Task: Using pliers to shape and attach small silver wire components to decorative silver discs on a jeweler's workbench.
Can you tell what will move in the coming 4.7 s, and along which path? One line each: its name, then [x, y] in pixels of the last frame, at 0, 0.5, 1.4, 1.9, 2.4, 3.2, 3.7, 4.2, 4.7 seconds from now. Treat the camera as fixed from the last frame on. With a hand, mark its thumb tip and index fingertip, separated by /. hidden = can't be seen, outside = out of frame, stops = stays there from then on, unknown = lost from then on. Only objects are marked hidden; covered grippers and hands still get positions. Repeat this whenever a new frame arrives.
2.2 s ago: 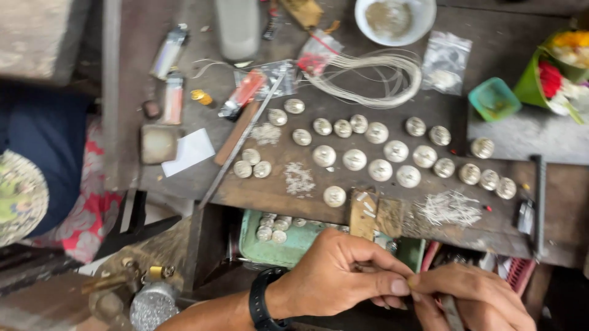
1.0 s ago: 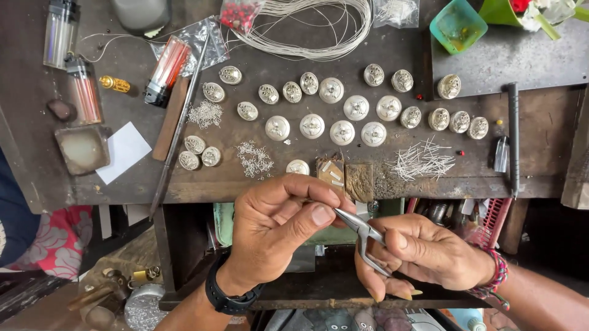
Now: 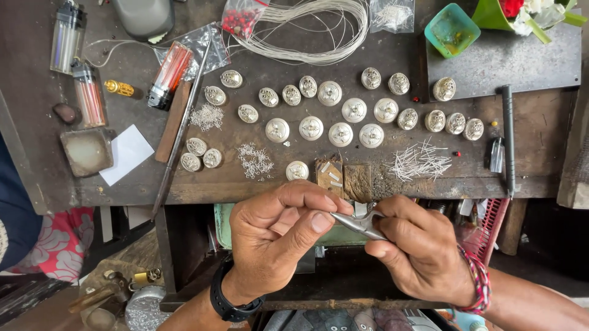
steel jewelry pliers: [364, 227] [370, 229] [375, 236] [366, 231] [373, 233] [371, 224] [369, 222] [388, 232] [397, 236]
small looped silver wire piece: [330, 213] [335, 213] [339, 222] [330, 212] [337, 218] [335, 210] [333, 208] [347, 224] [351, 230]
left hand: [328, 216]/[331, 209] [328, 217]/[332, 208] [338, 230]/[335, 220] [331, 226]/[330, 216] [335, 229]/[336, 218] [334, 218]/[340, 205] [332, 219]/[339, 208] [345, 225]/[350, 221] [338, 228]/[358, 224]
right hand: [375, 246]/[377, 233] [396, 245]/[401, 269] [396, 254]/[401, 270] [373, 249]/[382, 247] [391, 254]/[403, 268] [379, 244]/[388, 232] [375, 238]/[390, 228] [413, 254]/[433, 260] [424, 255]/[442, 265]

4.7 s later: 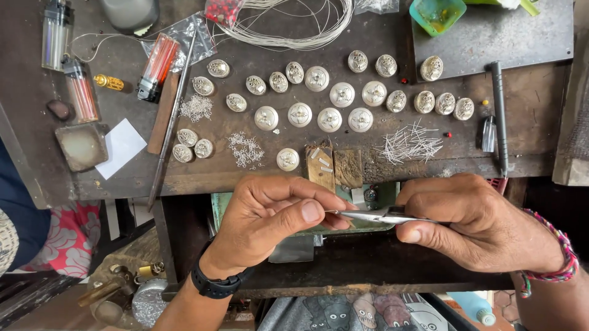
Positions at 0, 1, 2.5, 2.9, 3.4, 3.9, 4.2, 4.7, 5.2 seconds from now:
steel jewelry pliers: [379, 217] [356, 214] [353, 215] [353, 214] [352, 214] [351, 209] [343, 212] [340, 222] [341, 221]
small looped silver wire piece: [331, 211] [315, 202] [314, 201] [315, 200] [314, 200] [310, 194] [304, 198] stops
left hand: [316, 208]/[337, 205] [309, 209]/[318, 198] [318, 215]/[317, 193] [317, 211]/[316, 194] [317, 212]/[315, 195] [297, 197]/[298, 171] [290, 196]/[287, 180] stops
right hand: [404, 233]/[424, 243] [370, 232]/[387, 239] [367, 233]/[385, 241] [365, 233]/[383, 240] [364, 233]/[379, 239] [362, 228]/[376, 233] [353, 231]/[369, 242] [354, 236]/[340, 261] [355, 235]/[345, 261]

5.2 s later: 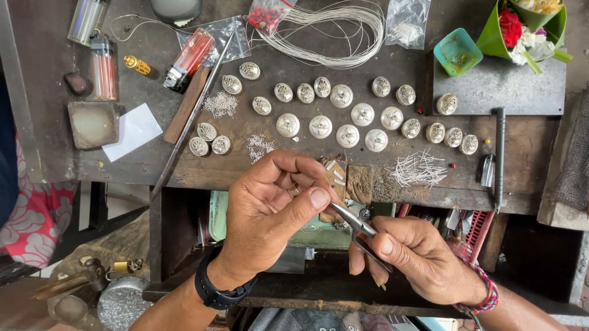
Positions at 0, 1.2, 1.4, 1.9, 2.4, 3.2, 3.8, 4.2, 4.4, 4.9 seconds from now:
steel jewelry pliers: [362, 228] [372, 233] [371, 233] [367, 232] [359, 235] [370, 238] [372, 215] stops
small looped silver wire piece: [329, 202] [339, 209] [338, 209] [336, 206] [333, 205] [342, 211] [341, 197] stops
left hand: [323, 193]/[322, 178] [336, 199]/[340, 198] [335, 199]/[339, 199] [331, 198]/[335, 198] [327, 201]/[330, 197] [336, 208]/[348, 198] [338, 200]/[345, 194] [340, 201]/[346, 195] [336, 202]/[346, 193] [333, 199]/[341, 193]
right hand: [379, 242]/[359, 269] [396, 244]/[408, 273] [396, 244]/[406, 275] [387, 245]/[395, 275] [372, 250]/[379, 274] [389, 254]/[387, 286] [382, 239]/[386, 224] [378, 236]/[386, 228] [382, 238]/[385, 235] [382, 235]/[386, 236]

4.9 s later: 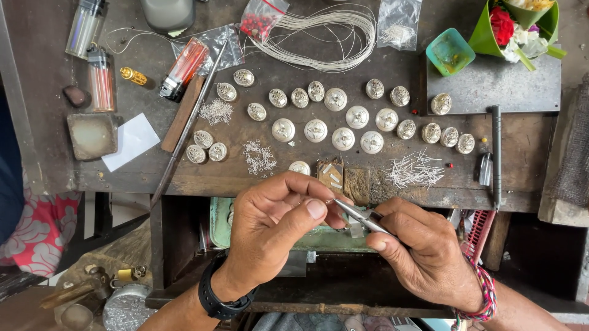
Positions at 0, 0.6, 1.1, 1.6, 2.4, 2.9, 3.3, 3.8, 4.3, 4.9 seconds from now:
left hand: [323, 206]/[332, 200] [327, 199]/[333, 197] [326, 201]/[334, 199] [327, 202]/[339, 204] [335, 215]/[333, 202] [321, 205]/[326, 199] [320, 202]/[325, 194] [325, 202]/[330, 196] [328, 206]/[333, 199] [329, 207]/[333, 201]
right hand: [375, 240]/[381, 241] [374, 239]/[380, 228] [375, 240]/[382, 236] [381, 242]/[386, 250] [381, 247]/[383, 265] [383, 251]/[368, 266] [372, 244]/[384, 236] [369, 237]/[380, 228] [371, 238]/[382, 231] [374, 238]/[384, 239]

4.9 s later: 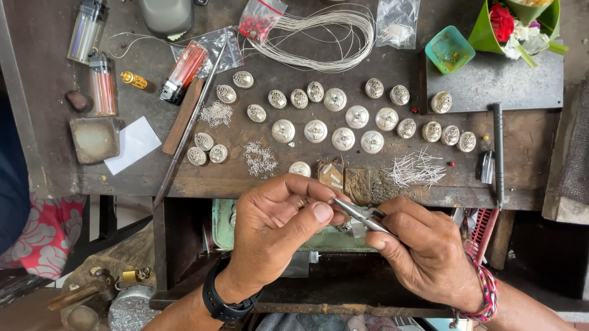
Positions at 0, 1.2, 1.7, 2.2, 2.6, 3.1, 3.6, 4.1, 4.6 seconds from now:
steel jewelry pliers: [365, 218] [366, 221] [362, 221] [369, 226] [369, 227] [366, 228] [353, 255] [353, 265] [361, 304]
small looped silver wire piece: [330, 200] [333, 200] [329, 203] [335, 208] [334, 207] [335, 214] hidden hidden hidden
left hand: [328, 207]/[333, 201] [328, 207]/[334, 207] [326, 207]/[331, 208] [337, 214]/[343, 199] [337, 215]/[342, 200] [330, 212]/[327, 197] [272, 180]/[272, 161] [256, 177]/[254, 157] [314, 191]/[309, 184]
right hand: [374, 238]/[385, 239] [378, 241]/[384, 251] [374, 244]/[381, 241] [381, 247]/[390, 251] [380, 247]/[388, 251] [376, 254]/[384, 249] [364, 281]/[384, 267] [361, 287]/[384, 275] [378, 329]/[401, 299]

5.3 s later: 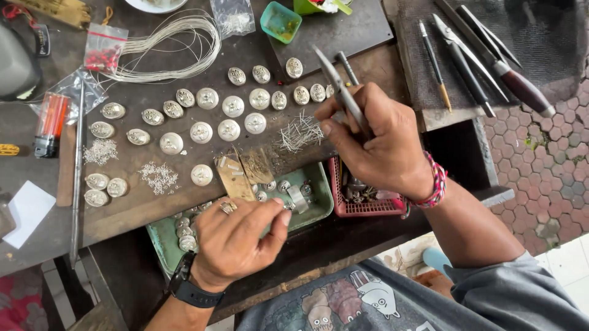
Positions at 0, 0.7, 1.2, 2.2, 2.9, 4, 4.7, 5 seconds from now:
steel jewelry pliers: [343, 94] [313, 113] [287, 119] [300, 122] [273, 140] [333, 90] [316, 173] [254, 182]
short straight silver wire pin: hidden hidden hidden hidden hidden [287, 146] [259, 199] [222, 203]
left hand: [286, 214]/[279, 204] [283, 207]/[281, 193] [279, 198]/[278, 189] [292, 205]/[290, 201] [283, 200]/[280, 197] [260, 205]/[257, 190] [242, 207]/[250, 202] [207, 204]/[214, 197]
right hand: [325, 122]/[350, 124] [309, 124]/[330, 121] [296, 124]/[311, 123] [304, 134]/[315, 127] [299, 134]/[293, 132] [296, 141]/[335, 133] [272, 198]/[295, 186] [272, 198]/[280, 214]

